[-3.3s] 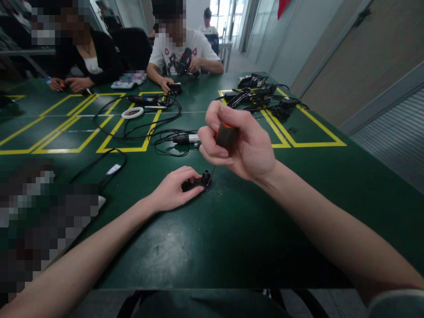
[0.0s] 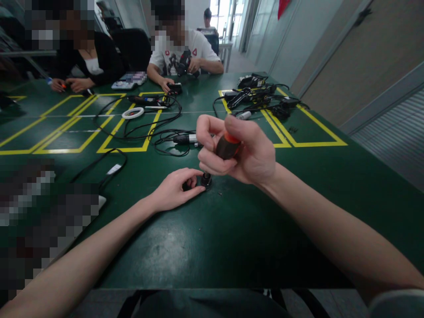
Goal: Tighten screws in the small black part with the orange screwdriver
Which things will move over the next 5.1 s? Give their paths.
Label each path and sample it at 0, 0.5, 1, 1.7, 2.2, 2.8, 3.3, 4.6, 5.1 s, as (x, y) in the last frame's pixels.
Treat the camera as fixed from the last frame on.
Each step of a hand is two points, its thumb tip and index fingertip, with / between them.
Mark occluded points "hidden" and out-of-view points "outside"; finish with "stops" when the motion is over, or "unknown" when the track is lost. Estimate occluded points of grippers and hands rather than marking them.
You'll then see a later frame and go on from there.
orange and black screwdriver: (227, 148) (232, 143) (230, 141) (211, 145) (216, 142) (219, 145) (221, 143) (218, 142) (224, 145)
right hand: (220, 101)/(217, 151) (242, 70)/(228, 154) (230, 76)/(226, 149) (179, 154)/(206, 160) (198, 163)/(217, 163) (206, 170)/(218, 165) (203, 168)/(218, 165) (202, 168)/(217, 165) (201, 167)/(219, 170)

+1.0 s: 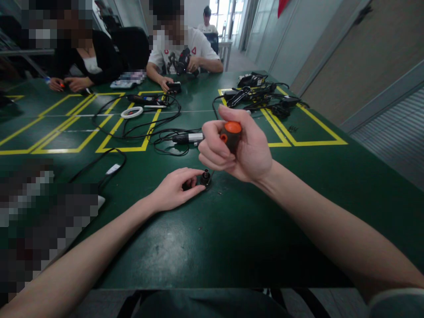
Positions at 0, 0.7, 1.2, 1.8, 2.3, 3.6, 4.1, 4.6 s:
orange and black screwdriver: (229, 140) (211, 144) (216, 142) (218, 144) (221, 142) (218, 141) (223, 144) (225, 145)
right hand: (229, 73)/(226, 148) (178, 153)/(205, 159) (198, 162)/(216, 162) (205, 170)/(218, 165) (203, 167)/(217, 165) (202, 167)/(216, 165) (200, 167)/(218, 170) (201, 169)/(221, 169)

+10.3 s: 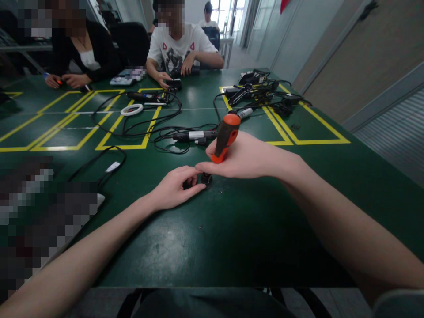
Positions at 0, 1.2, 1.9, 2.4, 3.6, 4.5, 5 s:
left hand: (204, 186)/(199, 185) (205, 185)/(202, 182) (204, 185)/(202, 183) (205, 186)/(203, 183) (208, 187)/(209, 177) (208, 188)/(206, 182) (202, 181)/(202, 155)
right hand: (199, 167)/(221, 167) (202, 167)/(218, 165) (200, 167)/(221, 170) (206, 173)/(221, 170) (212, 178)/(213, 174) (215, 176)/(210, 170) (210, 178)/(209, 169)

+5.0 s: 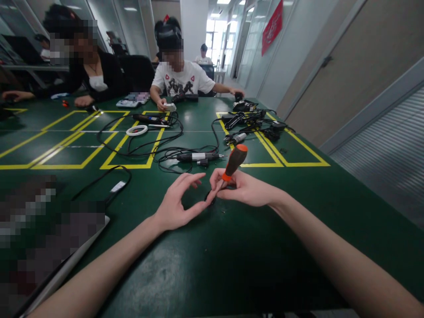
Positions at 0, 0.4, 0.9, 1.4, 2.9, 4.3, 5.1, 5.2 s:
orange and black screwdriver: (233, 165) (231, 163) (228, 168) hidden (218, 165) (227, 160) (221, 160) (223, 162)
small black part: (209, 196) (212, 201) (213, 199) (218, 199) (224, 201) (222, 197) (222, 194) (222, 193)
left hand: (207, 202)/(206, 176) (225, 176)/(250, 137) (236, 175)/(238, 167) (235, 153)/(224, 161) (224, 168)/(271, 170) (230, 164)/(263, 153) (227, 167)/(243, 165) (226, 165)/(243, 165)
right hand: (215, 200)/(214, 190) (211, 199)/(211, 196) (215, 210)/(207, 188) (207, 209)/(204, 197) (216, 211)/(207, 190) (218, 200)/(211, 190) (220, 198)/(214, 191) (221, 198)/(216, 192)

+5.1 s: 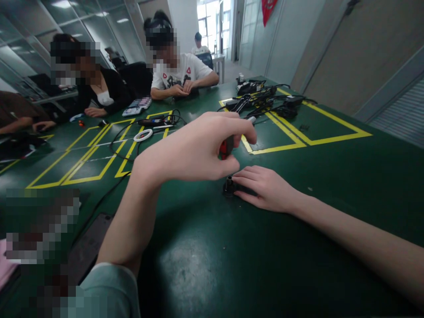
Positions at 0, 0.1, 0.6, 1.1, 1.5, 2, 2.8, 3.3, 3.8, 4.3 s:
left hand: (233, 157)/(253, 151) (232, 154)/(252, 152) (224, 154)/(249, 149) (223, 157)/(251, 149) (229, 153)/(253, 148) (230, 150)/(251, 146) (233, 150)/(253, 152) stops
right hand: (234, 191)/(227, 184) (235, 191)/(229, 185) (238, 194)/(247, 201) (245, 212)/(242, 216) (241, 206)/(240, 213) (243, 207)/(245, 215) (242, 208)/(245, 215) (243, 211)/(247, 219) stops

